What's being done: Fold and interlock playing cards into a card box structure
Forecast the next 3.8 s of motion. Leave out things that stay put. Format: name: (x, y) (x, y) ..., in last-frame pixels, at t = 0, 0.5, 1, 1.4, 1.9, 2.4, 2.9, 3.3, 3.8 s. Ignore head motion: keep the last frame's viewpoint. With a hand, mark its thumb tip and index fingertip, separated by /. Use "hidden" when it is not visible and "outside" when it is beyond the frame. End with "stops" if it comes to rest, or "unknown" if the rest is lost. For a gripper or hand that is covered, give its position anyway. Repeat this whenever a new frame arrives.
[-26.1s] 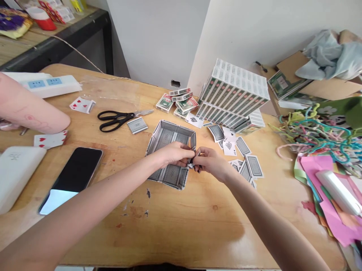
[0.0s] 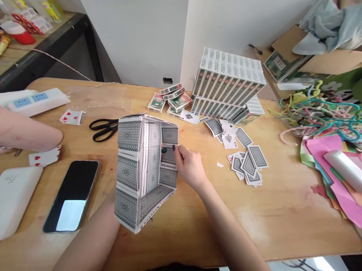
box made of interlocked playing cards: (146, 170) (146, 171) (147, 156) (145, 153) (168, 158) (168, 152) (170, 156) (172, 156) (174, 156)
right hand: (175, 149)/(183, 160) (178, 157)/(189, 170) (182, 158)/(178, 155) (173, 156)/(176, 154) (188, 146)/(181, 142) (181, 150)/(177, 141) (177, 155)/(175, 137) (182, 154)/(179, 139) (184, 154)/(179, 138)

